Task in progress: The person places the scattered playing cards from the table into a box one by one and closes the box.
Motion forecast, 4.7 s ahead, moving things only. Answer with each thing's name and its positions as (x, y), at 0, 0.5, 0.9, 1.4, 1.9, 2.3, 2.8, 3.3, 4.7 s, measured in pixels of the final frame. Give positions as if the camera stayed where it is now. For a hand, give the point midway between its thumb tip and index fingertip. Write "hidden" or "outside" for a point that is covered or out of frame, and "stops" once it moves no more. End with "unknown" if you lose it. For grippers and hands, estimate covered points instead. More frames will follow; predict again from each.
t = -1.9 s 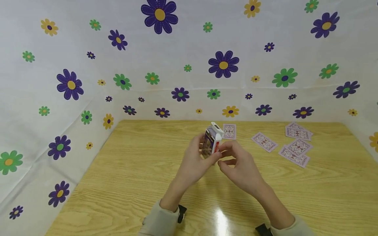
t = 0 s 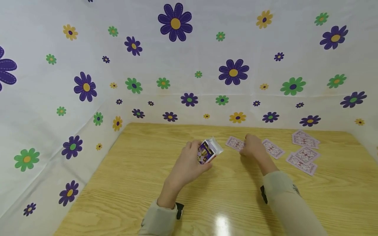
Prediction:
purple playing card box: (206, 152) (206, 154) (208, 154) (211, 154) (217, 154) (219, 156) (220, 157) stops
pink-backed playing card: (236, 144) (239, 150) (240, 155) (249, 146) (251, 141) (245, 142) (242, 148) (243, 150) (242, 153)
left hand: (200, 151) (201, 152) (202, 152) (206, 154) (211, 152) (213, 154) (215, 155) stops
right hand: (234, 144) (236, 152) (237, 150) (250, 141) (252, 137) (245, 138) (243, 143) (243, 144) (239, 147)

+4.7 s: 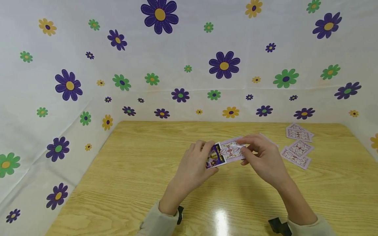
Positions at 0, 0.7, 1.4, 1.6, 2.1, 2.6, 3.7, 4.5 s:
pink-backed playing card: (295, 158) (295, 158) (295, 158) (295, 158) (295, 158) (295, 158) (292, 157) (286, 160)
right hand: (230, 144) (234, 144) (223, 148) (221, 149) (217, 152) (230, 144) (281, 169) (272, 165)

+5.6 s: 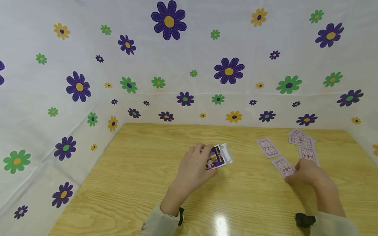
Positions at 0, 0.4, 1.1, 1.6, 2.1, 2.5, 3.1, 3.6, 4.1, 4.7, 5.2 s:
pink-backed playing card: (285, 168) (284, 169) (284, 171) (276, 160) (253, 150) (244, 147) (241, 151) (240, 154) (235, 153) (229, 154) (227, 153)
right hand: (278, 172) (277, 173) (277, 170) (267, 150) (252, 142) (243, 143) (239, 147) (237, 149) (234, 151) (226, 153) (222, 155)

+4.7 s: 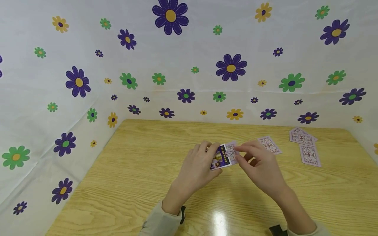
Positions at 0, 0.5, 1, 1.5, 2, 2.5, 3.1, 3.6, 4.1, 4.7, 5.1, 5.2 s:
pink-backed playing card: (270, 146) (270, 146) (270, 146) (270, 146) (270, 146) (267, 145) (266, 145) (268, 150) (263, 150) (260, 140) (258, 135) (258, 134)
right hand: (227, 152) (223, 154) (221, 155) (217, 161) (236, 147) (258, 145) (262, 152) (262, 154) (259, 149) (259, 136) stops

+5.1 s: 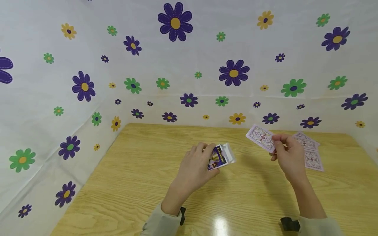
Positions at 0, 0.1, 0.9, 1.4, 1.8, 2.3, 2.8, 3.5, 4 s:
pink-backed playing card: (262, 138) (262, 137) (259, 141) (251, 147) (243, 152) (238, 156) (237, 157) (232, 158) (231, 157)
right hand: (263, 138) (263, 138) (257, 140) (250, 142) (244, 146) (238, 148) (236, 150) (227, 156) (225, 157)

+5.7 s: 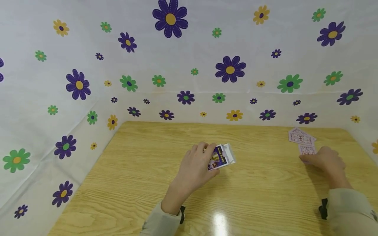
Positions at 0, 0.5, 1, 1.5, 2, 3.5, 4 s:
pink-backed playing card: (308, 152) (302, 152) (297, 152) (292, 152) (283, 145) (256, 146) (248, 150)

